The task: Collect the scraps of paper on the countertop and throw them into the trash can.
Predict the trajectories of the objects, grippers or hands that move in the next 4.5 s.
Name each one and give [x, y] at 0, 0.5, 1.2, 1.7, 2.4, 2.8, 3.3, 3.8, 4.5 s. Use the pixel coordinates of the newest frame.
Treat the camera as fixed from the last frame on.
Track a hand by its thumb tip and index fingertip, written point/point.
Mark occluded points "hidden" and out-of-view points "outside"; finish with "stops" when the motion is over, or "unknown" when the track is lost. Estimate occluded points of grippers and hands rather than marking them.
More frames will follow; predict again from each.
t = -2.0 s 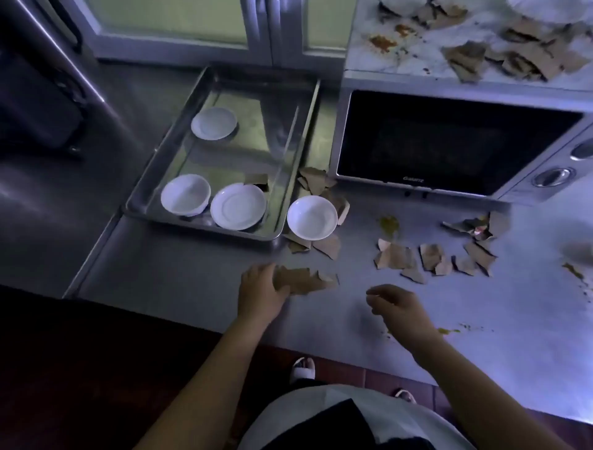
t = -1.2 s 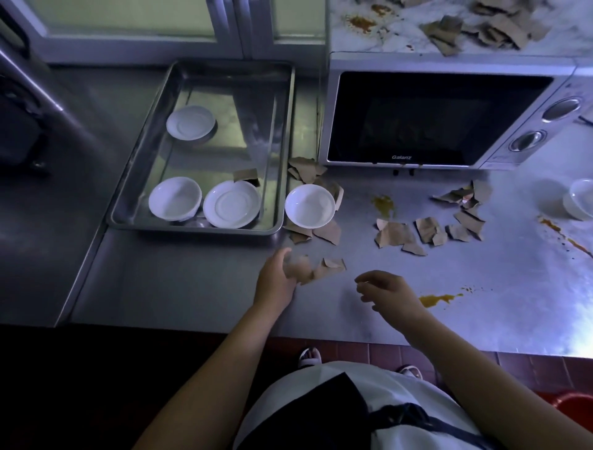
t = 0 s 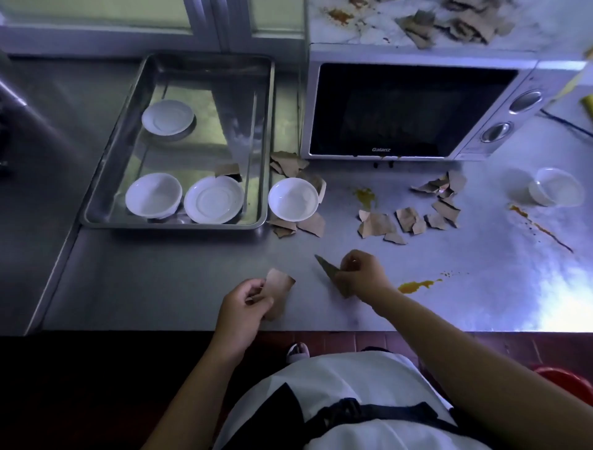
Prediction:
bunch of brown paper scraps: [277, 291] [394, 277] [457, 262] [438, 233] [404, 224] [414, 220] [420, 246] [436, 273] [476, 281]
square brown paper scrap: [375, 225] [375, 225] [380, 222] [377, 227] [372, 246] [369, 243] hidden hidden hidden
left hand: [270, 299]/[272, 286] [385, 281]/[388, 274] [378, 226]/[369, 210] [368, 225]/[369, 227] [363, 259]/[372, 258] [363, 255]/[368, 254] [394, 258]/[401, 245] [412, 268]/[425, 261] [465, 269]/[457, 251]
right hand: [336, 273]/[341, 272] [400, 285]/[412, 287] [452, 263]/[458, 262] [436, 232]/[435, 232] [408, 227]/[396, 218] [409, 219]/[411, 215] [437, 242]/[440, 234] [438, 271]/[434, 248] [482, 287]/[479, 275]

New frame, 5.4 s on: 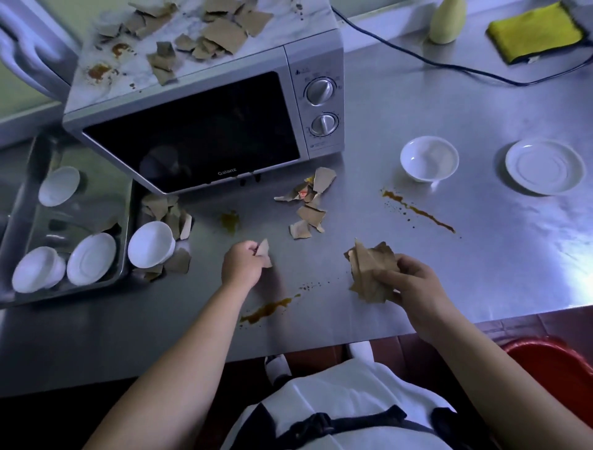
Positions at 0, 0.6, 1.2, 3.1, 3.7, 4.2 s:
bunch of brown paper scraps: [372, 272] [343, 270] [353, 272] [365, 361] [340, 338] [301, 312]
small triangular paper scrap: [263, 252] [331, 273] [348, 266] hidden hidden hidden
small brown paper scraps: [308, 221] [308, 221] [308, 221] [311, 224] [288, 257] [286, 292]
left hand: [262, 261]/[262, 257] [343, 284]/[319, 262] [349, 283]/[331, 270] [307, 217]/[315, 211] [281, 256]/[282, 256] [291, 300]/[297, 296]
right hand: [374, 274]/[373, 269] [345, 273]/[344, 271] [349, 274]/[352, 273] [364, 366]/[369, 353] [339, 343]/[344, 332] [292, 325]/[304, 305]

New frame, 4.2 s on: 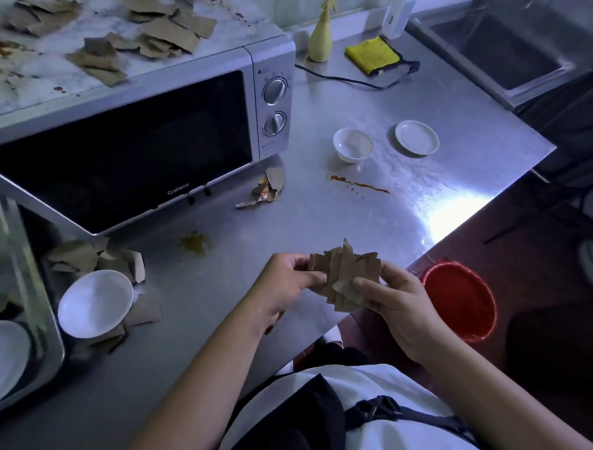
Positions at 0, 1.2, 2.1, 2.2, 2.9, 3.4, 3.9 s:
bunch of brown paper scraps: [347, 276] [336, 286] [384, 291] [394, 295] [372, 270] [347, 241] [352, 233]
printed brown paper scrap: [257, 194] [257, 194] [263, 188] [266, 187] [295, 233] hidden hidden
left hand: [325, 275]/[330, 269] [326, 273]/[316, 279] [265, 195]/[260, 182] [265, 193]/[263, 181] [298, 235]/[295, 222] [333, 249]/[336, 237] [364, 236]/[348, 224]
right hand: [356, 283]/[348, 267] [334, 296]/[333, 281] [388, 294]/[383, 283] [399, 302]/[391, 290] [378, 276]/[372, 267] [352, 243]/[346, 241] [356, 235]/[351, 223]

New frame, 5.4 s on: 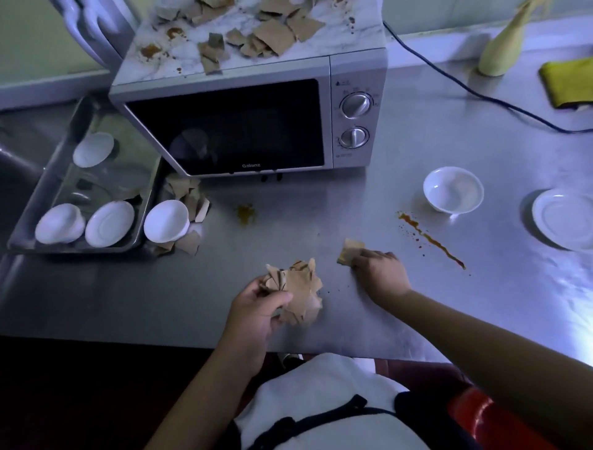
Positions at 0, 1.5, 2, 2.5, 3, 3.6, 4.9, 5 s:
bunch of brown paper scraps: [295, 291] [311, 292] [371, 294] [325, 298] [301, 320] [261, 294] [85, 334] [91, 339]
torn brown paper scraps: [351, 251] [362, 270] [375, 292] hidden hidden hidden hidden hidden
tiny brown paper scrap: hidden hidden hidden [346, 261] [335, 259] [275, 293] hidden hidden
left hand: [287, 296]/[288, 281] [307, 299]/[304, 286] [357, 304]/[360, 284] [314, 307]/[314, 293] [291, 328]/[290, 316] [253, 298]/[253, 283] [76, 340]/[72, 326] [81, 347]/[79, 333]
right hand: [360, 270]/[353, 268] [372, 275]/[378, 275] [374, 297]/[394, 303] [376, 275]/[371, 264] [333, 259]/[335, 255] [283, 295]/[277, 294] [178, 259]/[186, 237] [181, 254]/[189, 237]

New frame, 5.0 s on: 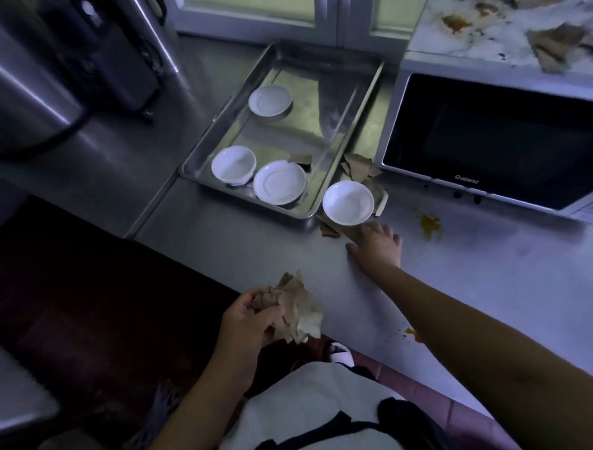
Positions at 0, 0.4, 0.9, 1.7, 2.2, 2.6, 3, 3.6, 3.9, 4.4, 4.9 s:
bunch of brown paper scraps: [292, 308] [312, 296] [341, 294] [304, 289] [276, 280] [274, 280] [278, 289] [285, 296] [311, 292] [362, 289] [414, 279]
flat brown paper scrap: [356, 233] [372, 234] [362, 285] hidden hidden hidden hidden hidden hidden hidden hidden
narrow brown paper scraps: [329, 227] [329, 227] [329, 227] [329, 227] [327, 224] [323, 233] [328, 239] [331, 252] [324, 288] hidden hidden
left hand: [281, 312]/[279, 296] [304, 298]/[300, 281] [339, 297]/[336, 282] [299, 292]/[297, 278] [271, 284]/[268, 273] [269, 283]/[266, 272] [275, 291]/[272, 279] [280, 299]/[274, 284] [307, 295]/[303, 280] [360, 293]/[360, 278] [378, 239]/[380, 239]
right hand: [352, 243]/[360, 227] [382, 235]/[380, 241] [376, 283]/[373, 285] [315, 283]/[320, 277] [309, 256]/[317, 231] [311, 261]/[321, 234] [329, 247]/[325, 234] [340, 257]/[330, 250] [330, 296]/[334, 292] [373, 297]/[387, 291] [416, 285]/[413, 276]

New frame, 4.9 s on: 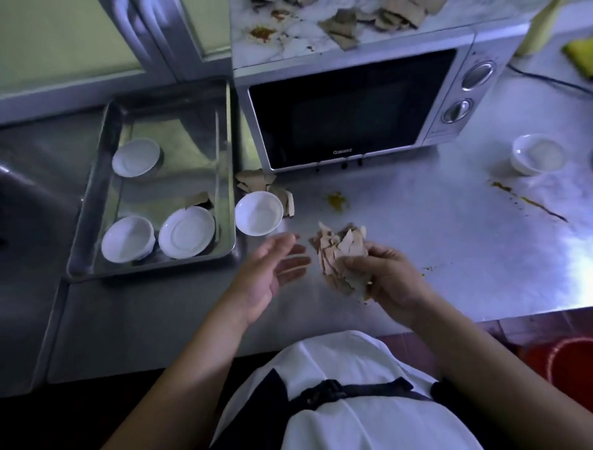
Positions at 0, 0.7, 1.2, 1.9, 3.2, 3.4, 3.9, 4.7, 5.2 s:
white bowl: [258, 213] [266, 211] [246, 262] stops
bunch of brown paper scraps: [341, 258] [351, 316] [339, 327] [359, 348] [333, 289] [335, 300] [314, 292] [352, 301] [403, 308]
curled brown paper scrap: [284, 201] [284, 201] [284, 201] [291, 211] [292, 261] [299, 261] [312, 279] hidden hidden
overlapping brown paper scraps: [255, 180] [255, 180] [255, 180] [255, 180] [255, 180] [255, 180] [255, 180] [255, 180] [244, 173]
left hand: [295, 241]/[300, 238] [281, 235]/[272, 187] [275, 246]/[279, 222] [281, 210]/[293, 207] [289, 258]/[287, 254] [289, 254]/[294, 247] [300, 275]/[298, 275] [276, 227]/[276, 223] [271, 184]/[260, 186]
right hand: [345, 263]/[339, 256] [351, 323]/[349, 308] [339, 332]/[340, 319] [357, 352]/[360, 340] [329, 294]/[334, 280] [333, 303]/[338, 288] [310, 296]/[316, 281] [353, 304]/[359, 293] [403, 313]/[410, 303]

